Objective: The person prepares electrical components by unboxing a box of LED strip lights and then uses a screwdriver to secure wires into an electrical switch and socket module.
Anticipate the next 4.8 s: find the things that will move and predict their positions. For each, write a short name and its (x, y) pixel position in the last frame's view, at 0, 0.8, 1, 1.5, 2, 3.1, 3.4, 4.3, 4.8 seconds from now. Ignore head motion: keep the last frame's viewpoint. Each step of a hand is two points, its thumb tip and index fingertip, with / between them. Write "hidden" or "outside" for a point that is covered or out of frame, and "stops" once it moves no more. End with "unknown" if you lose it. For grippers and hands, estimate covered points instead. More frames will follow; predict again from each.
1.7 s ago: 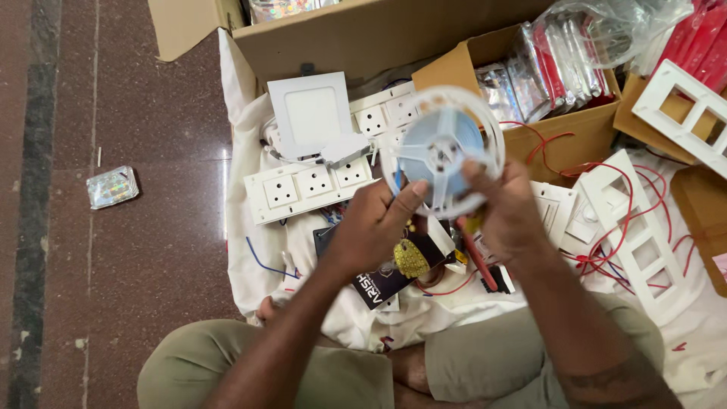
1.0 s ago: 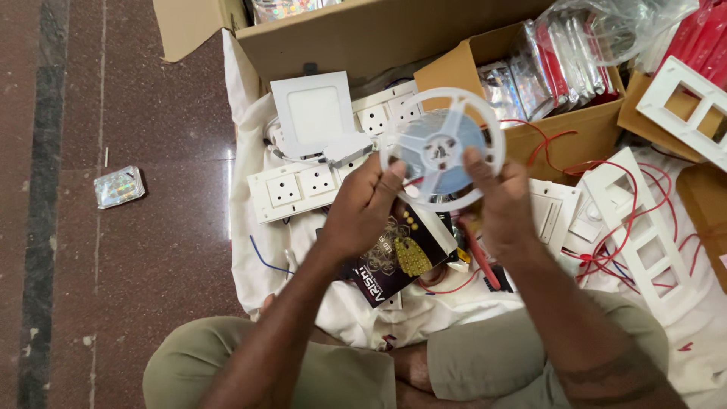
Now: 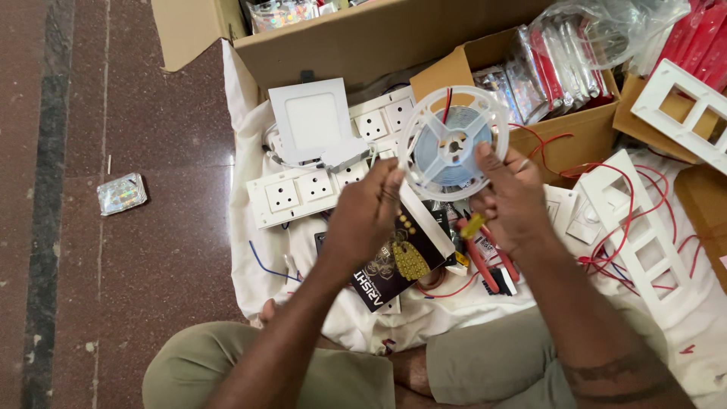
white reel of LED strip: (453, 143) (430, 247) (427, 240) (470, 169) (442, 167) (462, 191) (459, 190) (454, 229) (441, 247)
black LED strip light box: (400, 257) (400, 257) (400, 257) (416, 252) (412, 259) (441, 270) (452, 260) (453, 270) (447, 277)
left hand: (401, 174)/(403, 180) (420, 225)/(403, 233) (415, 221)/(402, 225) (410, 244)/(418, 198) (391, 252)/(386, 208) (416, 264)/(406, 226) (421, 252)/(400, 217) (421, 263)/(406, 227) (397, 272)/(398, 242)
right hand: (482, 150)/(478, 163) (443, 227)/(433, 193) (437, 229)/(430, 205) (497, 148)/(493, 136) (478, 149)/(469, 137) (494, 167)/(483, 154) (487, 167)/(476, 156) (468, 210)/(464, 200) (447, 237)/(445, 222)

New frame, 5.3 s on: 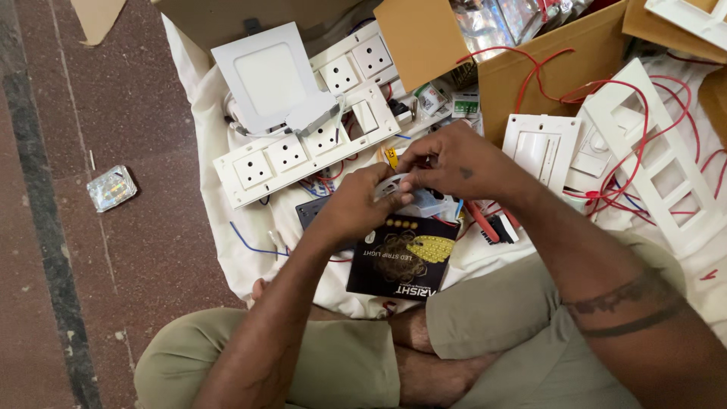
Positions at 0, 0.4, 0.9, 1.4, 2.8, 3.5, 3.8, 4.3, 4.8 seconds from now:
white reel of LED strip: (423, 202) (413, 199) (413, 207) (416, 222) hidden hidden hidden hidden hidden
black LED strip light box: (402, 256) (401, 256) (403, 262) (403, 268) (403, 255) (405, 188) (393, 166) (398, 133) (401, 137)
left hand: (409, 201)/(395, 185) (403, 203)/(393, 185) (403, 223)/(401, 194) (403, 228)/(400, 204) (386, 212)/(392, 202) (384, 151)/(355, 134) (354, 129)/(340, 123) (340, 123)/(335, 115) (341, 121)/(345, 105)
right hand: (409, 182)/(406, 166) (437, 192)/(433, 179) (437, 205)/(436, 191) (433, 222)/(431, 207) (414, 215)/(416, 186) (439, 129)/(460, 124) (441, 138)/(447, 107) (452, 120)/(464, 92) (459, 93)/(454, 86)

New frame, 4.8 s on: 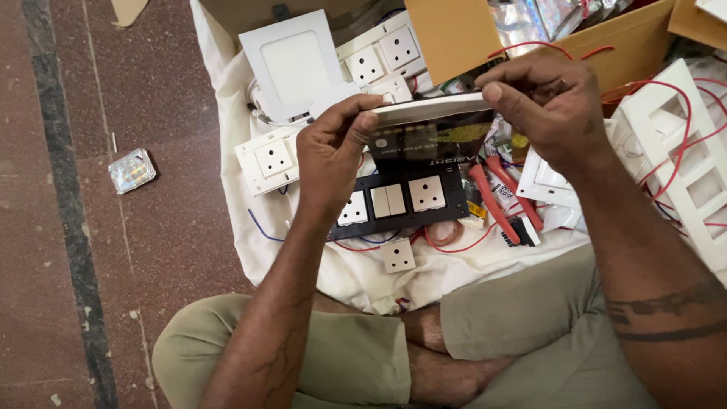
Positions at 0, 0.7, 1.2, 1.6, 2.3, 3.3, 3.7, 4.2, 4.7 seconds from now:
black LED strip light box: (429, 133) (431, 139) (430, 142) (435, 147) (437, 134) hidden hidden hidden hidden
yellow screwdriver: (520, 143) hidden hidden hidden hidden (416, 200) hidden hidden hidden
white switch module with black back and red wires: (553, 173) (553, 173) (553, 173) (553, 173) (553, 173) (553, 173) (553, 173) (534, 145) (360, 176)
left hand: (369, 114)/(373, 99) (379, 122)/(385, 113) (385, 128)/(389, 120) (396, 140)/(404, 128) (388, 124)/(386, 109) (256, 71)/(287, 87) (306, 77)/(321, 92) (386, 114)/(388, 126) (332, 110)/(366, 103)
right hand: (492, 90)/(487, 83) (482, 100)/(480, 88) (478, 113)/(477, 99) (466, 126)/(469, 111) (481, 113)/(470, 87) (359, 104)/(366, 133) (517, 156)/(534, 152) (557, 136)/(579, 165) (393, 187)/(405, 173)

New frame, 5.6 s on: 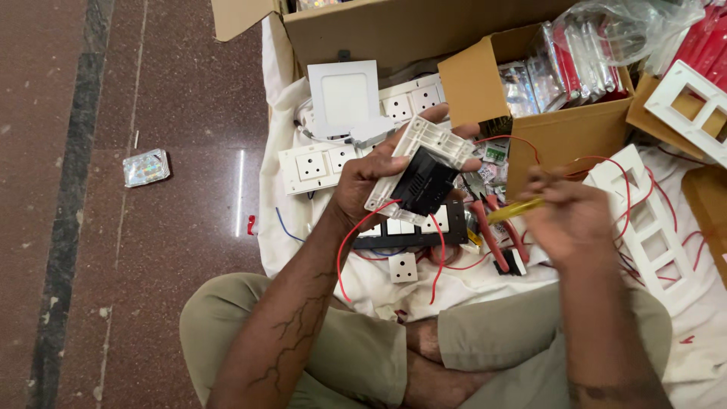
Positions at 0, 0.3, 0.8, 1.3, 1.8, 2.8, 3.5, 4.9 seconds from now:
yellow screwdriver: (509, 211) (482, 229) (509, 177) (460, 207) (451, 197) (441, 186) (461, 185) (461, 183)
white switch module with black back and red wires: (420, 173) (429, 170) (417, 146) (388, 134) (387, 130) (397, 126) (440, 157) (413, 94)
left hand: (401, 159)/(446, 103) (414, 139)/(453, 139) (393, 135)/(413, 111) (338, 139)/(388, 98) (347, 138)/(394, 109) (366, 145)/(388, 103) (381, 143)/(416, 133) (394, 132)/(405, 103)
right hand: (554, 193)/(563, 173) (504, 193)/(485, 190) (492, 172)/(510, 147) (443, 200)/(461, 182) (442, 195)/(461, 177) (443, 187)/(442, 189) (453, 184)/(460, 169) (448, 185)/(462, 170)

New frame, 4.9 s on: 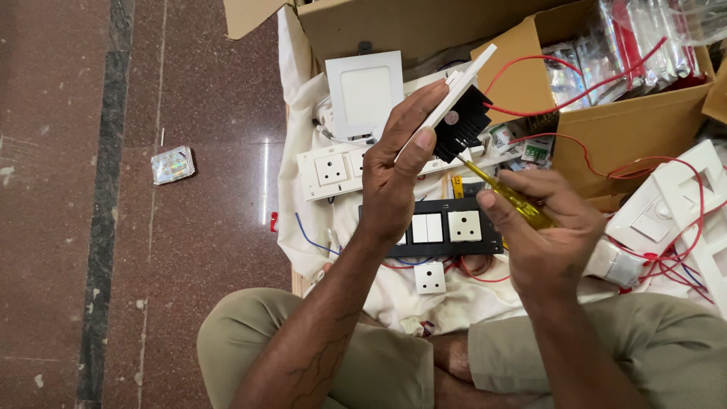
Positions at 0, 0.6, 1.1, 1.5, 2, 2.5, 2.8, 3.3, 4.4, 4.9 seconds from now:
yellow screwdriver: (503, 192) (497, 193) (482, 187) (496, 187) (511, 189) (576, 202) (635, 183) (639, 176) (495, 224) (523, 218)
white switch module with black back and red wires: (457, 108) (458, 111) (452, 114) (459, 116) (439, 118) (427, 154) (422, 170) (453, 199) (459, 178) (459, 178)
short blue wire: hidden hidden hidden hidden hidden hidden (577, 205) (534, 147) (431, 145) (420, 147)
left hand: (427, 137)/(441, 102) (431, 139)/(444, 105) (405, 126)/(428, 94) (423, 127)/(436, 104) (406, 123)/(417, 102) (397, 127)/(415, 145) (407, 139)/(414, 163) (442, 185)/(452, 182) (453, 160)/(456, 162) (451, 161)/(449, 158)
right hand: (488, 194)/(504, 177) (493, 197)/(491, 176) (477, 193)/(477, 177) (473, 189)/(470, 183) (498, 201)/(501, 182) (566, 222)/(585, 210) (601, 209)/(612, 200) (582, 160)/(584, 164) (473, 186)/(486, 176) (473, 192)/(487, 178)

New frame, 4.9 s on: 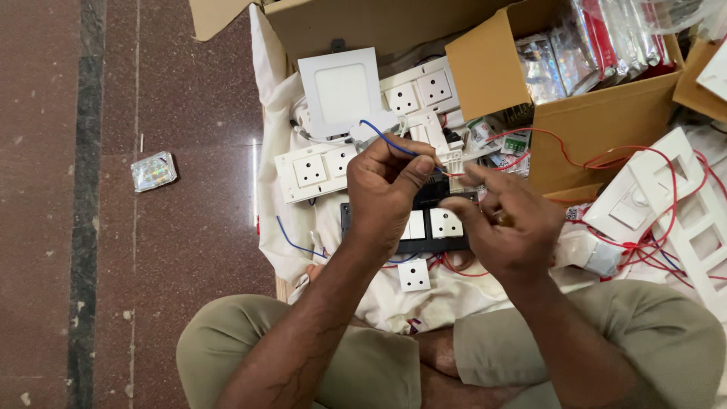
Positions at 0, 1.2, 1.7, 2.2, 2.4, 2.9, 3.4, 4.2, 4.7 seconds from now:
yellow screwdriver: (500, 217) (502, 194) (480, 196) (435, 241) stops
white switch module with black back and red wires: (435, 178) (435, 178) (435, 178) (435, 178) (435, 178) (457, 169) stops
short blue wire: (398, 147) (406, 152) (405, 136) (399, 146) (396, 146) (373, 141) (364, 138) (374, 146) (372, 145)
red-handled pliers: hidden hidden hidden (499, 219) (501, 212) (523, 181) (473, 193) (451, 184) (458, 196)
left hand: (430, 160)/(428, 157) (438, 167)/(436, 165) (435, 158)/(431, 151) (432, 157)/(423, 147) (431, 152)/(421, 145) (412, 138)/(401, 135) (405, 133)/(395, 129) (415, 136)/(407, 140) (411, 134)/(404, 136)
right hand: (453, 191)/(466, 175) (461, 186)/(454, 195) (443, 201)/(444, 204) (493, 221)/(501, 216) (496, 237)/(524, 208) (531, 209)/(518, 184) (468, 216)/(457, 231) (444, 211)/(437, 223) (468, 233)/(440, 208)

